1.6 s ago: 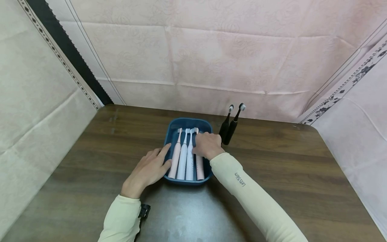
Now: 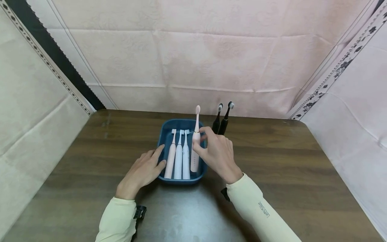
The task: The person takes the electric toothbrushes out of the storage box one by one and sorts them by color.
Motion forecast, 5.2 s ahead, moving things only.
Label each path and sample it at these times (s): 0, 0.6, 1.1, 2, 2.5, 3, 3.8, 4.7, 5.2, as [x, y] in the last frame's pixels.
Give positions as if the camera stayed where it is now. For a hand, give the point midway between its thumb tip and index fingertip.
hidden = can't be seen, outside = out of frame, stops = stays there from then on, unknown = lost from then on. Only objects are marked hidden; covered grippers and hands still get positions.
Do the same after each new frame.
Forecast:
pink electric toothbrush: [196, 143] [203, 139] [214, 136] [247, 133] [249, 129] [247, 125] stops
right hand: [196, 135] [203, 134] [216, 130] [251, 128] [251, 125] [249, 121] [249, 120] [248, 123] [248, 124]

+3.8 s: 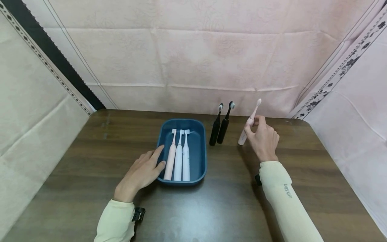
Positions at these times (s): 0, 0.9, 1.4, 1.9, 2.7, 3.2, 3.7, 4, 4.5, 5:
right hand: [250, 120] [249, 123] [249, 124] [250, 125] [251, 133] [239, 134] [201, 134] [191, 131] [179, 126] [166, 134]

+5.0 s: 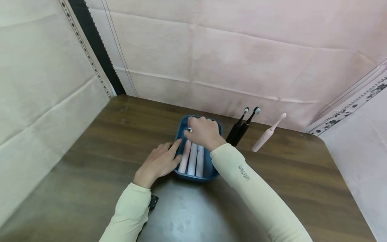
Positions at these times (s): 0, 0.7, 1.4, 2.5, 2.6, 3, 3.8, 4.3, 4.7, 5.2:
pink electric toothbrush: [186, 151] [186, 151] [185, 153] [189, 146] [189, 144] [189, 141] [194, 137] [196, 135] [203, 133] [226, 132]
right hand: [186, 129] [185, 141] [186, 145] [188, 136] [188, 134] [188, 131] [193, 126] [196, 123] [203, 120] [227, 119]

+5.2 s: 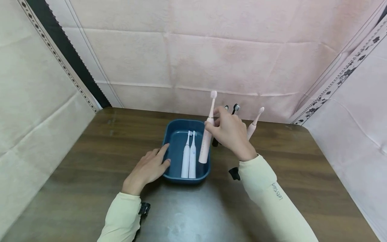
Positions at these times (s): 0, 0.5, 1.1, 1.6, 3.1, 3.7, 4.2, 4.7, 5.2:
pink electric toothbrush: [208, 131] [237, 132] [252, 132] [268, 130] [261, 129] stops
right hand: [208, 119] [238, 122] [256, 121] [272, 121] [265, 124] [264, 125] [264, 126] [264, 128] [267, 133]

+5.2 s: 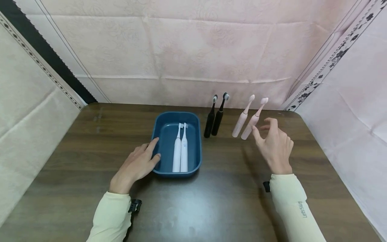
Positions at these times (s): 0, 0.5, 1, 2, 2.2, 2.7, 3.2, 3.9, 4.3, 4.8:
right hand: [258, 123] [251, 124] [217, 121] [180, 108] [177, 110] [175, 118] [172, 120] [173, 141] [173, 145] [173, 145]

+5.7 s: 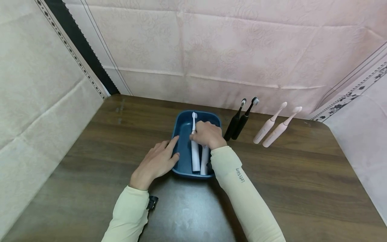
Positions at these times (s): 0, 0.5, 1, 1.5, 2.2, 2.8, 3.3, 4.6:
white electric toothbrush: [195, 145] [194, 135] [199, 126] [207, 126] [238, 127] [267, 128] [288, 132] [293, 134]
right hand: [192, 138] [191, 126] [197, 117] [206, 115] [237, 116] [267, 120] [289, 125] [293, 128]

